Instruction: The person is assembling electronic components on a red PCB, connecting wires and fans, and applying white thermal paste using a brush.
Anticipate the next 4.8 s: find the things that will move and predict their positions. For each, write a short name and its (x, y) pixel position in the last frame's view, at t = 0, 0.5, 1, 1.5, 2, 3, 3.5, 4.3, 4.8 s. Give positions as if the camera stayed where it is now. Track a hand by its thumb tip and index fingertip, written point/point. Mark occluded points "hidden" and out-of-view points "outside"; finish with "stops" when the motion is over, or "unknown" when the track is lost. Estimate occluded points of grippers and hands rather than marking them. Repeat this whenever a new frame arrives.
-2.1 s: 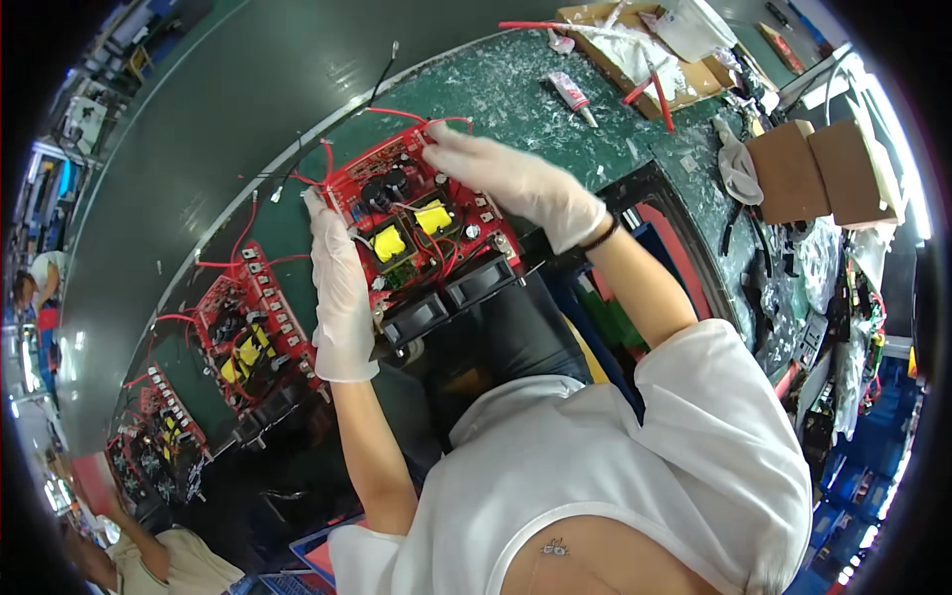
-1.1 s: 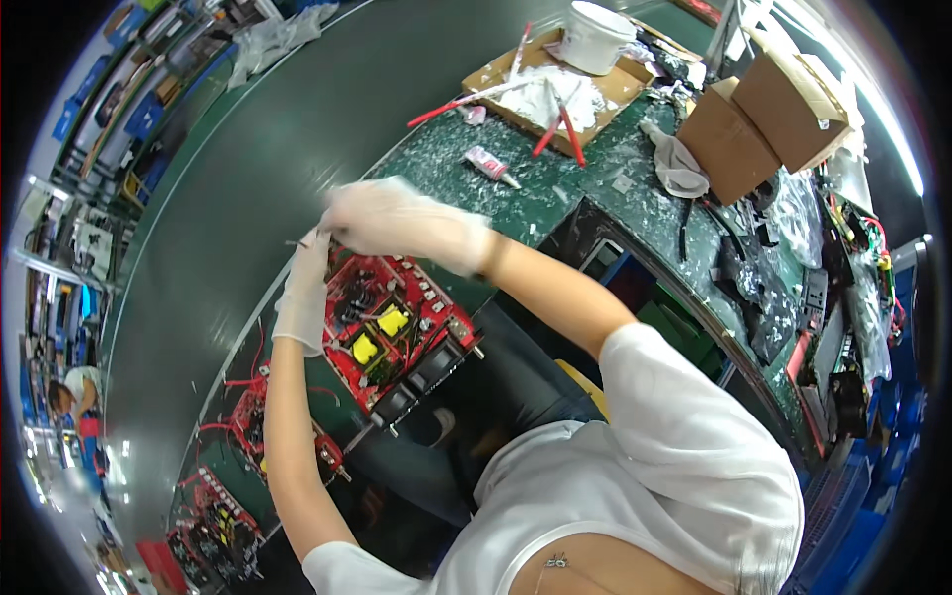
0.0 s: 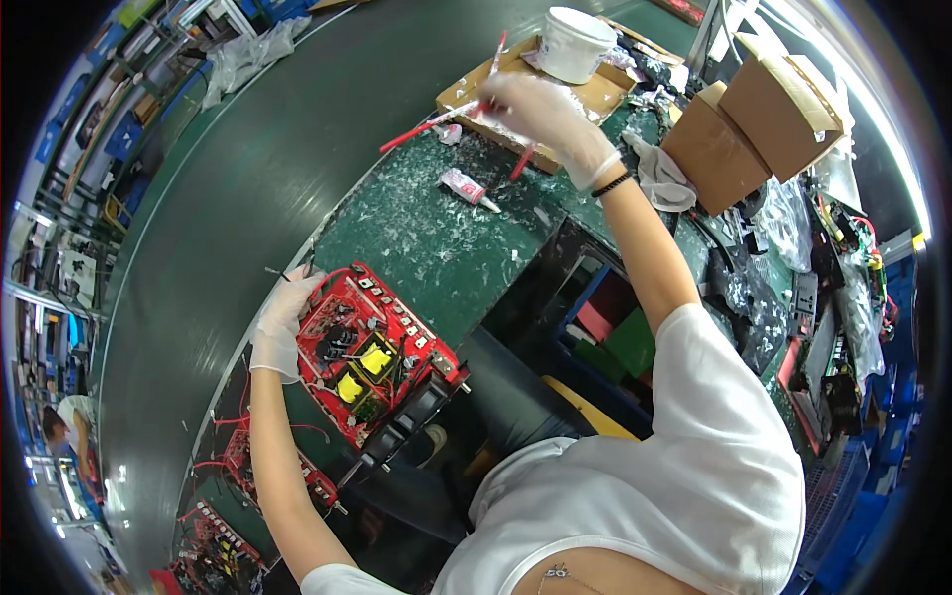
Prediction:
long red-handled paste brush: (488, 106) (549, 81) (557, 97) (594, 71) (457, 250) (426, 263) (481, 235) (483, 250) (445, 266)
left hand: (322, 273)/(321, 279) (323, 271)/(325, 275) (321, 270)/(324, 274) (326, 268)/(323, 267) (335, 279)/(331, 280) (334, 281)/(328, 284) (340, 256)/(323, 264) (350, 267)/(316, 275) (316, 258)/(318, 273)
right hand: (496, 113)/(494, 107) (560, 59)/(576, 70) (568, 70)/(584, 82) (682, 82)/(648, 83) (580, 227)/(553, 224) (494, 253)/(492, 245) (582, 236)/(568, 229) (578, 250)/(566, 244) (522, 257)/(526, 241)

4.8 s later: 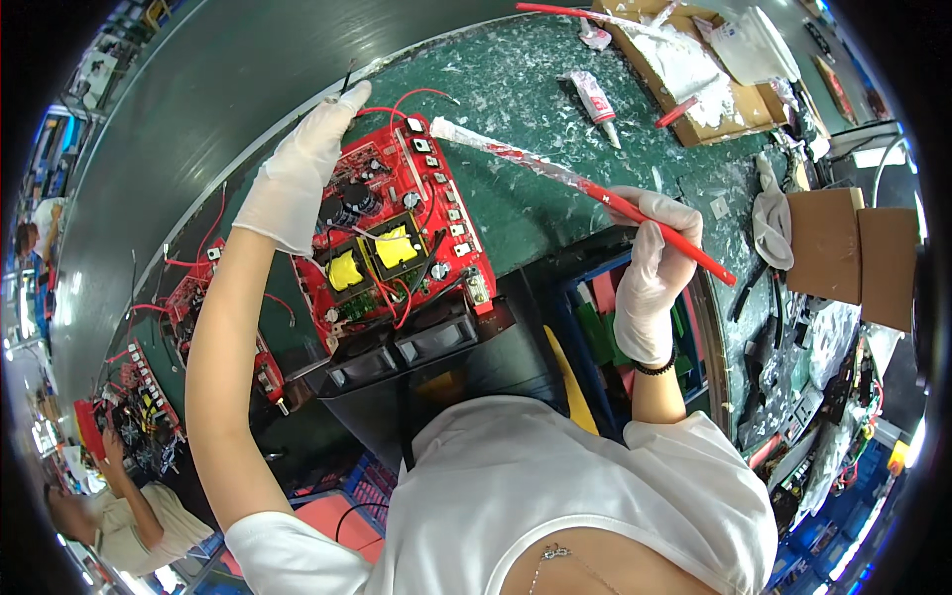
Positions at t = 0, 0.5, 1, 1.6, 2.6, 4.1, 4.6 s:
long red-handled paste brush: (586, 186) (574, 175) (588, 195) (583, 199) (609, 233) (672, 210) (654, 224)
left hand: (367, 92)/(359, 112) (360, 94)/(351, 119) (360, 89)/(354, 115) (362, 89)/(356, 117) (359, 90)/(357, 112) (420, 155)/(332, 86) (436, 178)/(363, 70)
right hand: (645, 220)/(652, 203) (629, 198)/(639, 182) (646, 223)/(660, 215) (639, 222)/(657, 215) (676, 269)/(690, 261) (745, 275)/(744, 256) (728, 280)/(726, 263)

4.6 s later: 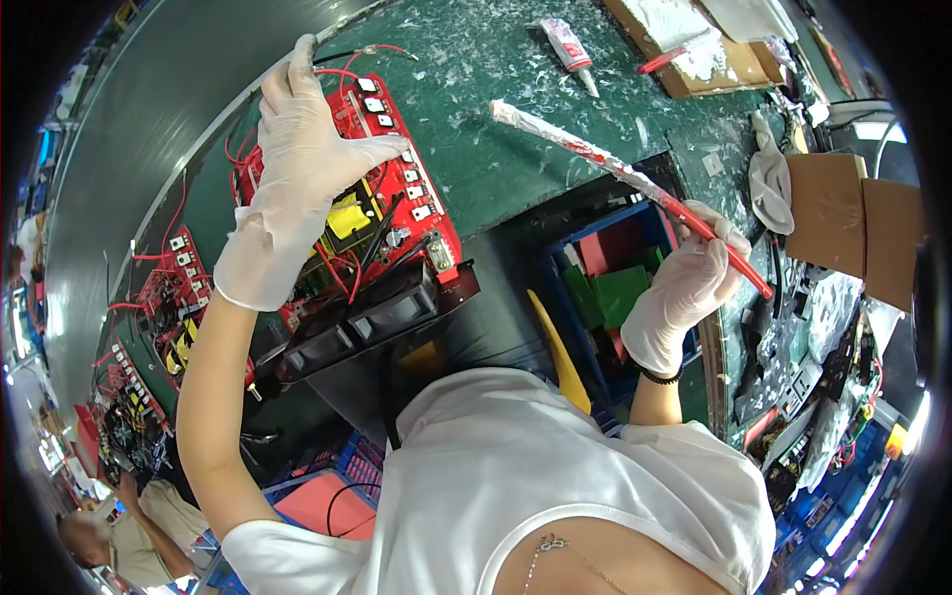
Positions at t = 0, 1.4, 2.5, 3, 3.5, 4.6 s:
red circuit board with fans and yellow transformers: (348, 217) (335, 214) (335, 214) (335, 214) (331, 216) (303, 256)
long red-handled paste brush: (640, 180) (580, 246) (596, 240) (609, 252) (583, 277) (729, 101)
left hand: (396, 141)/(309, 36) (229, 272)/(200, 219) (349, 368)/(384, 365) (334, 353)/(362, 307) (335, 355)/(350, 321) (345, 397)/(295, 387)
right hand: (725, 243)/(721, 224) (631, 287)/(660, 273) (663, 295)/(675, 267) (681, 299)/(696, 282) (645, 326)/(670, 299) (857, 282)/(851, 272)

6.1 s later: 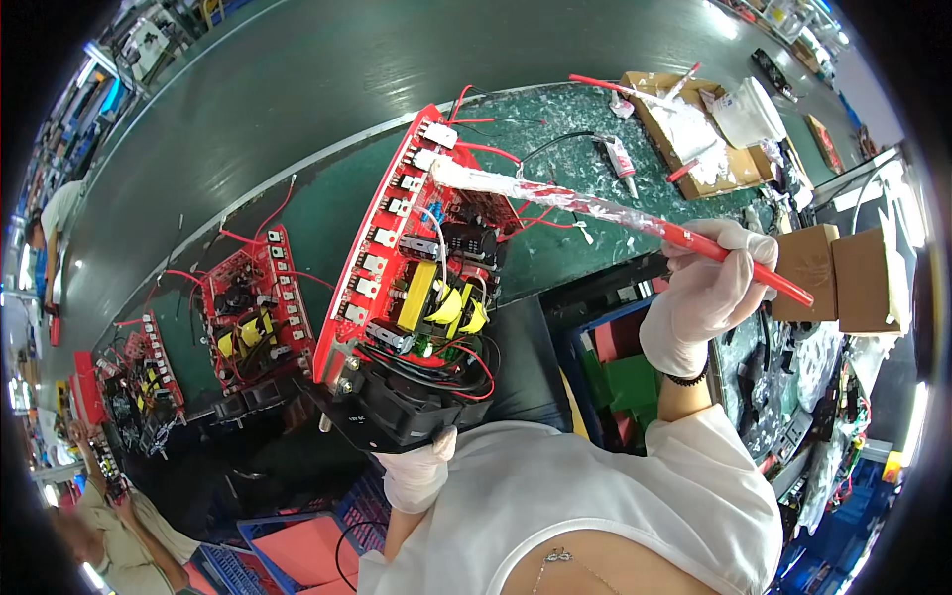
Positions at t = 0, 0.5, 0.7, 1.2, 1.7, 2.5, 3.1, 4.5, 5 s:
red circuit board with fans and yellow transformers: (424, 280) (426, 281) (428, 282) (428, 282) (433, 281) (436, 288) (447, 290) (443, 285) (439, 283)
long red-handled paste brush: (625, 217) (614, 220) (634, 218) (631, 235) (646, 239) (636, 276) (651, 286) (615, 295) (636, 274)
left hand: (451, 426)/(347, 389) (461, 427)/(348, 379) (464, 430)/(351, 375) (472, 432)/(359, 372) (478, 428)/(351, 364) (490, 428)/(369, 370) (498, 433)/(376, 368) (499, 433)/(369, 366) (494, 424)/(367, 364)
right hand: (745, 246)/(726, 236) (760, 254)/(731, 239) (775, 251)/(745, 240) (780, 256)/(758, 242) (807, 278)/(785, 253) (806, 286)/(782, 266) (825, 306)/(808, 293) (789, 251)/(757, 264) (797, 254)/(769, 264)

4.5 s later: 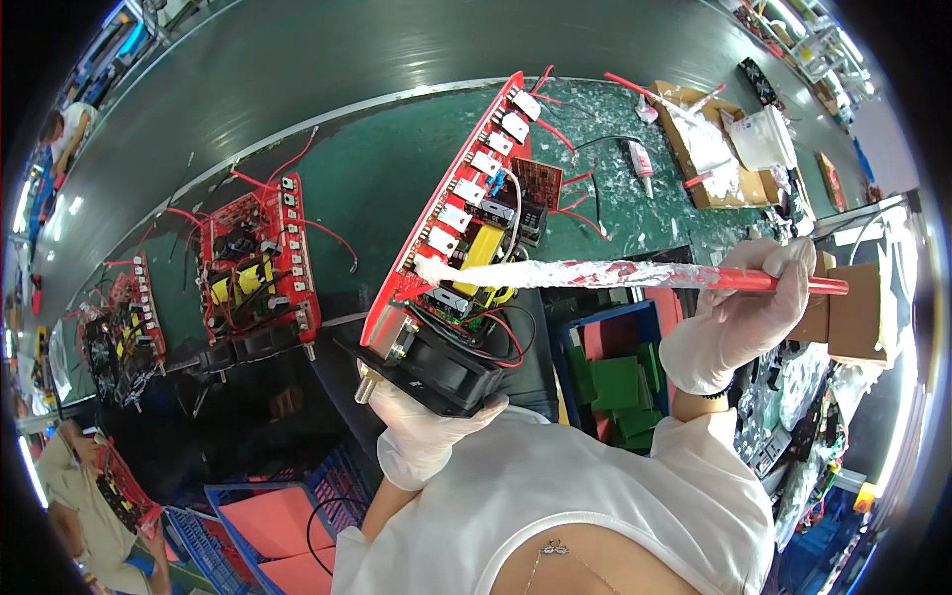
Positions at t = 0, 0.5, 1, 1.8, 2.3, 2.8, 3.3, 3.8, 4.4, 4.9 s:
red circuit board with fans and yellow transformers: (463, 250) (459, 247) (434, 240) (397, 269) (235, 313) (153, 460) (156, 432) (206, 325) (207, 306) (210, 305)
red circuit board with fans and yellow transformers: (253, 271) (253, 271) (253, 271) (253, 271) (242, 282) (234, 291) (290, 267) (431, 258) (425, 259) (437, 255)
long red-handled paste brush: (640, 275) (661, 258) (824, 185) (824, 305) (570, 252) (311, 249) (334, 216) (535, 219) (481, 224) (514, 187)
left hand: (502, 406)/(378, 321) (497, 397)/(376, 319) (443, 379)/(346, 318) (280, 382)/(283, 318) (220, 473)/(194, 438) (208, 543)/(192, 569) (206, 488)/(169, 536) (178, 406)/(189, 376) (193, 405)/(211, 356) (343, 379)/(339, 328)
right hand: (802, 254)/(771, 263) (808, 258)/(781, 265) (851, 321)/(842, 279) (815, 362)/(817, 329) (484, 303)/(522, 291) (300, 361)/(287, 337) (367, 329)/(350, 313) (518, 341)/(528, 332) (444, 289)/(474, 268) (453, 245)/(488, 256)

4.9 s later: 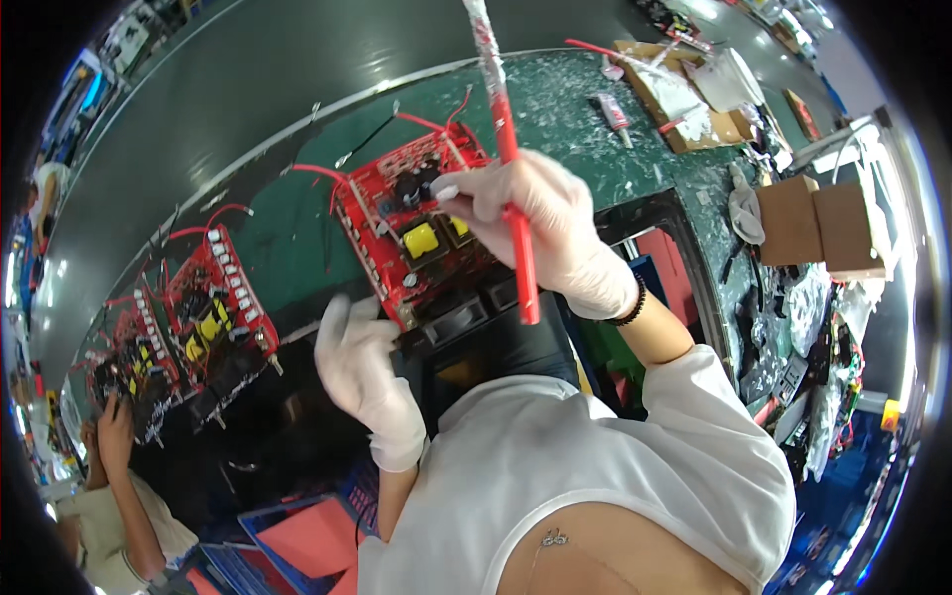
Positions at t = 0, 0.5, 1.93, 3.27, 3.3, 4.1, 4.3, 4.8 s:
red circuit board with fans and yellow transformers: (216, 315) (216, 315) (211, 314) (145, 365) (146, 362) (145, 349) stops
long red-handled paste brush: (506, 141) (713, 98) hidden hidden hidden hidden hidden hidden
red circuit board with fans and yellow transformers: (146, 357) (146, 357) (146, 357) (95, 390) (97, 387) (116, 367) stops
left hand: (367, 358)/(354, 310) (436, 231)/(469, 240) (267, 384)/(218, 350) (100, 435)/(83, 425) (102, 433)/(86, 422) (223, 370)/(214, 339) (394, 271)/(380, 244) (476, 337)/(457, 277)
right hand: (456, 205)/(493, 206) (679, 121)/(683, 124) (445, 232)/(427, 236) (464, 231)/(460, 214) (463, 232)/(458, 215) (414, 233)/(411, 228) (416, 243)/(417, 240) (482, 246)/(477, 242)

